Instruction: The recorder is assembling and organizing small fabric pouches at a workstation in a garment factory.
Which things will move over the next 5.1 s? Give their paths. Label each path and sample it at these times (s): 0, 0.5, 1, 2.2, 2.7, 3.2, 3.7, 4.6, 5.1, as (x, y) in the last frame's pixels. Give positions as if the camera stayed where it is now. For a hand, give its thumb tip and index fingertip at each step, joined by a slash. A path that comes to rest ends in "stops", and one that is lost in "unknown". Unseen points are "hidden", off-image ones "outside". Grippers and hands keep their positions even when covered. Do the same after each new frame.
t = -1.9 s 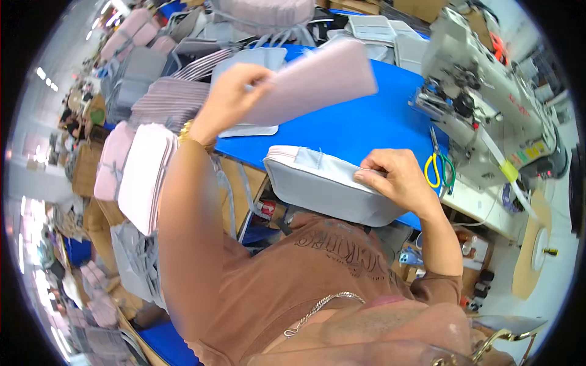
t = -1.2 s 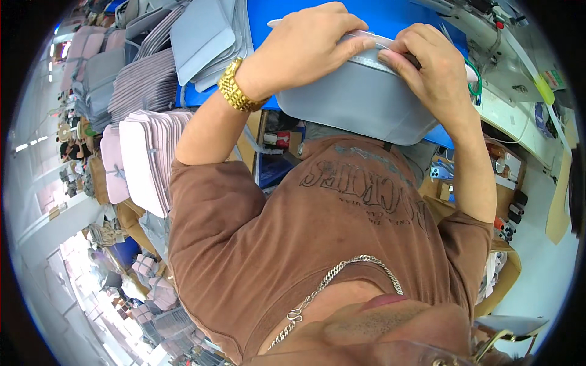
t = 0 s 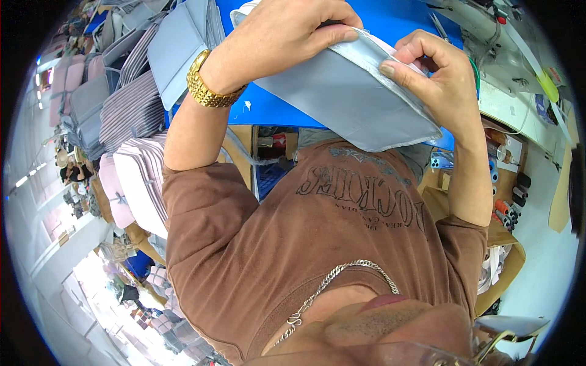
grey zippered fabric pouch: (344, 93) (348, 92) (364, 78) (368, 29) (373, 16) outside outside outside outside
pink fabric panel: (418, 68) hidden hidden (426, 78) (411, 42) (405, 11) (399, 1) (393, 10) (392, 2)
left hand: (362, 35)/(355, 27) (359, 34)/(359, 25) (379, 14)/(372, 8) outside outside (371, 22)/(366, 14) (378, 1)/outside (380, 21)/(394, 12) outside
right hand: (385, 69)/(401, 66) (385, 63)/(391, 50) (397, 46)/(388, 29) (404, 6)/outside (401, 7)/outside (402, 19)/(399, 7) (386, 6)/(398, 19) (368, 18)/(361, 35) (364, 1)/(347, 11)

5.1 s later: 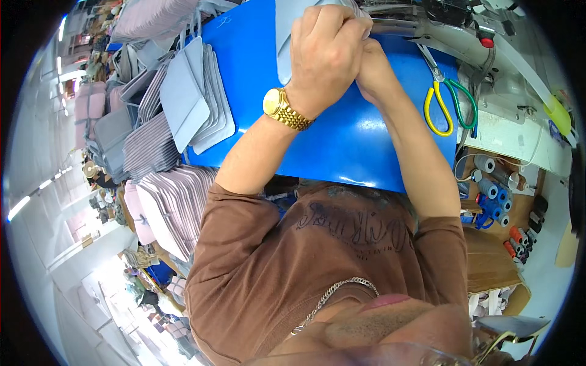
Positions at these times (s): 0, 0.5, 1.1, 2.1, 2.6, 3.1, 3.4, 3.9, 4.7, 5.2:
grey zippered fabric pouch: (293, 16) (296, 8) (295, 6) (302, 8) (279, 38) (327, 111) (327, 103) (313, 39) (303, 9) (308, 4)
pink fabric panel: (364, 36) (363, 27) (360, 26) (362, 24) (368, 59) (372, 100) (371, 98) (367, 52) (361, 40) (370, 38)
left hand: (361, 34)/(368, 18) (341, 44)/(356, 32) (340, 38)/(353, 20) (347, 41)/(365, 30) (364, 20)/(366, 12) (360, 26)/(366, 10) (354, 29)/(361, 11) (372, 102)/(367, 74) (333, 50)/(345, 24) (342, 54)/(358, 35)
right hand: (340, 38)/(326, 51) (338, 33)/(321, 49) (339, 31)/(319, 48) (340, 31)/(322, 47) (351, 27)/(337, 53) (360, 42)/(374, 58) (361, 61)/(382, 75) (362, 92)/(359, 107) (356, 33)/(368, 53) (343, 54)/(348, 68)

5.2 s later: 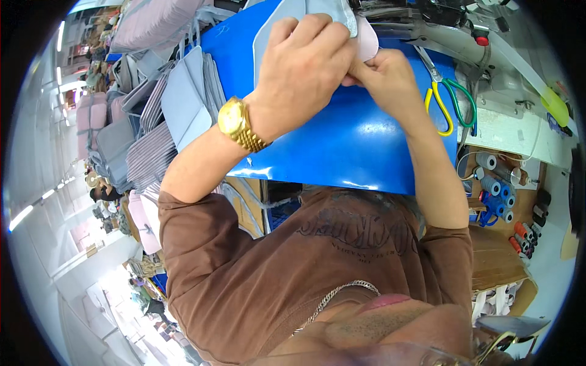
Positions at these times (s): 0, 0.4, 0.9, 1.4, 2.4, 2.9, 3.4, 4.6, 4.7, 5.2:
grey zippered fabric pouch: (302, 9) (295, 14) (274, 58) (318, 128) (326, 69) (327, 53) (319, 15) (302, 9) stops
pink fabric panel: (366, 40) (363, 34) (363, 78) (360, 128) (375, 98) (382, 111) (365, 76) (356, 34) (357, 36) (359, 28)
left hand: (339, 58)/(353, 38) (348, 52)/(357, 37) (360, 22)/(357, 16) (353, 24)/(353, 15) (369, 160)/(384, 127) (354, 121)/(371, 105) (352, 60)/(365, 48) (338, 40)/(356, 26) (331, 51)/(349, 37) (345, 48)/(359, 32)
right hand: (340, 58)/(345, 72) (333, 56)/(331, 68) (343, 41)/(341, 55) (358, 34)/(368, 55) (371, 78)/(369, 57) (368, 75)/(362, 44) (366, 52)/(357, 28) (342, 47)/(341, 65) (332, 47)/(324, 68) (333, 45)/(319, 65)

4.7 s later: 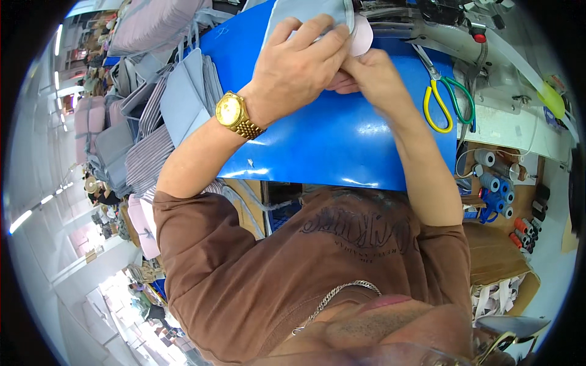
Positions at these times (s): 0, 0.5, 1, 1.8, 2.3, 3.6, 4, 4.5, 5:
grey zippered fabric pouch: (309, 11) (306, 10) (308, 78) (316, 37) (304, 18) (297, 16) (287, 21) (331, 124) (342, 115)
pink fabric panel: (361, 37) (362, 29) (360, 110) (372, 58) (366, 38) (364, 36) (361, 28) hidden hidden
left hand: (335, 51)/(354, 38) (349, 49)/(363, 33) (368, 25)/(365, 17) (369, 89)/(365, 62) (372, 56)/(359, 36) (337, 61)/(354, 43) (349, 48)/(364, 30) (370, 29)/(367, 15) (348, 15)/(344, 6)
right hand: (336, 48)/(327, 68) (336, 45)/(322, 66) (357, 42)/(358, 65) (362, 93)/(367, 107) (361, 62)/(353, 81) (341, 52)/(327, 70) (340, 45)/(321, 56) (360, 42)/(358, 63) (360, 53)/(374, 74)

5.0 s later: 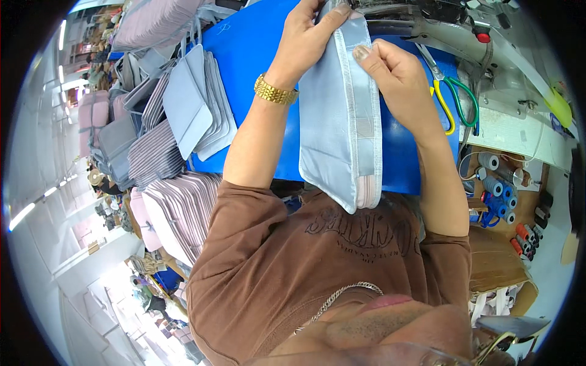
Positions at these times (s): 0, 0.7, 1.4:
grey zippered fabric pouch: (341, 114) (348, 97) (351, 101)
left hand: (348, 13)/(345, 3) outside (368, 66)/(348, 80)
right hand: (359, 52)/(374, 73) (467, 38)/(455, 43) (367, 65)/(366, 36)

